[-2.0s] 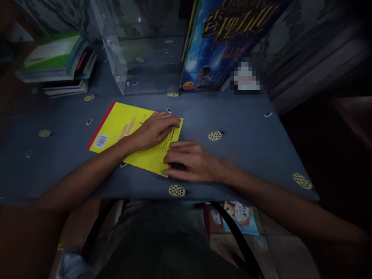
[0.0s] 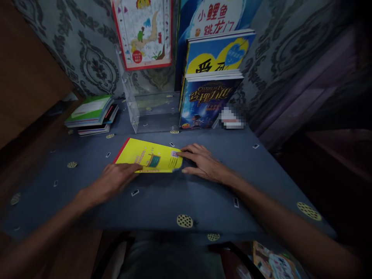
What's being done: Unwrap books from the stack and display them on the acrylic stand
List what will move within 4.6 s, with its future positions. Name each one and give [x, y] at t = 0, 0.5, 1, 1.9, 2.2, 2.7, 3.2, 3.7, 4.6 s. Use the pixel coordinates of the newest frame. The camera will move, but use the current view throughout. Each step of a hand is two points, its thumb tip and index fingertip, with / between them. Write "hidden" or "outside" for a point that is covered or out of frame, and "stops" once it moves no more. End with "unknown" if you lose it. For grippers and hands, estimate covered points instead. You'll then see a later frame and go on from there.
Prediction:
yellow math workbook: [149, 157] [153, 159] [158, 172] [151, 171] [148, 169] stops
left hand: [135, 174]/[143, 170] [137, 154]/[139, 161] [141, 160]/[139, 155] [140, 154]/[140, 149] [139, 154]/[140, 149] [139, 154]/[140, 149] [139, 149]/[140, 146] [163, 146]/[168, 143] unknown
right hand: [178, 170]/[174, 154] [183, 164]/[180, 159] [179, 163]/[181, 166] [172, 159]/[181, 165] [142, 156]/[132, 148] [167, 147]/[163, 140] [171, 147]/[166, 140] [176, 168]/[166, 155] [168, 204]/[160, 198]

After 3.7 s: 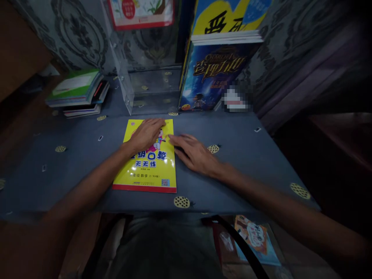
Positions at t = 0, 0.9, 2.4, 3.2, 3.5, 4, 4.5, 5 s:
yellow math workbook: [146, 151] [146, 151] [146, 151] [129, 158] [129, 152] [124, 146] stops
right hand: [174, 151]/[164, 139] [166, 187]/[158, 182] [175, 231]/[158, 202] [114, 246]/[102, 232] [129, 211]/[119, 200] [180, 132]/[173, 123] [181, 132]/[174, 123] [178, 137]/[171, 124]

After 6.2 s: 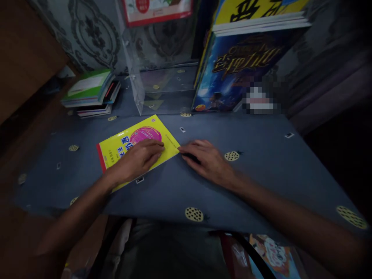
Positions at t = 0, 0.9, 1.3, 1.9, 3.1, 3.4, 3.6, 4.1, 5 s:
yellow math workbook: [138, 149] [138, 149] [138, 149] [138, 149] [138, 149] [138, 149] [138, 149] [138, 149] [132, 152]
left hand: [159, 153]/[164, 151] [115, 171]/[114, 159] [127, 200]/[136, 184] [121, 193]/[136, 185] [116, 142]/[116, 135] [117, 139]/[118, 139] [118, 139]/[119, 138] [119, 139]/[120, 131] [111, 133]/[111, 135]
right hand: [183, 155]/[176, 152] [167, 139]/[161, 134] [163, 137]/[157, 129] [156, 151]/[146, 146] [138, 192]/[133, 188] [138, 163]/[142, 136] [139, 156]/[148, 126] [138, 177]/[146, 136] [138, 180]/[145, 145]

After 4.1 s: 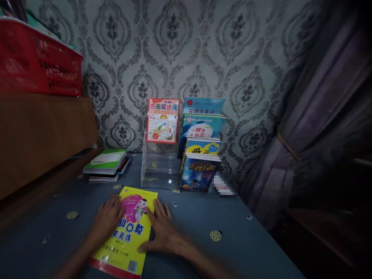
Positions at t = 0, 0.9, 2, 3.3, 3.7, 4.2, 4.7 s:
yellow math workbook: [127, 226] [129, 223] [150, 224] [150, 225] [151, 227] [163, 190] [163, 241]
left hand: [120, 206]/[121, 198] [118, 199]/[117, 202] [133, 207]/[132, 197] [134, 203]/[134, 197] [136, 206]/[136, 201] [140, 181]/[140, 176] [135, 251]/[139, 254]
right hand: [135, 254]/[145, 206] [135, 258]/[144, 216] [163, 215]/[166, 195] [159, 206]/[163, 194] [165, 210]/[170, 192] [186, 190]/[186, 189] [184, 253]/[176, 255]

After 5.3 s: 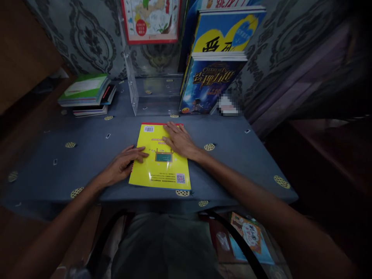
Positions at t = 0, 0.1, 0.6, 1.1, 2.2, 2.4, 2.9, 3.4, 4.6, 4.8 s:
yellow math workbook: [162, 153] [162, 153] [167, 142] [162, 108] [157, 107] [157, 107] [156, 108] [155, 105] hidden hidden
left hand: [138, 164]/[143, 164] [138, 164]/[145, 162] [143, 143]/[149, 137] [148, 111]/[144, 104] [143, 114]/[142, 110] [143, 113]/[143, 110] [141, 111]/[141, 110] [140, 109]/[141, 107] unknown
right hand: [162, 139]/[161, 128] [165, 147]/[163, 135] [193, 176]/[182, 147] [183, 106]/[178, 107] [180, 119]/[170, 112] [180, 118]/[171, 112] [179, 117]/[171, 116] [177, 113]/[169, 113] unknown

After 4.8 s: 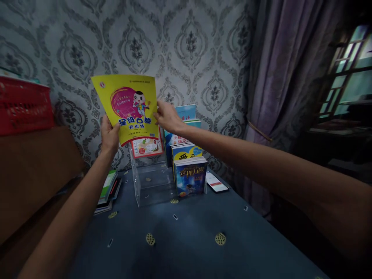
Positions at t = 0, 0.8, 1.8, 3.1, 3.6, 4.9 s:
yellow math workbook: [133, 115] [139, 118] [140, 123] [139, 125] [144, 126] [147, 133]
left hand: [124, 122]/[116, 115] [133, 125]/[127, 121] [132, 131]/[129, 125] [130, 128]/[130, 126] [132, 127]/[133, 125] unknown

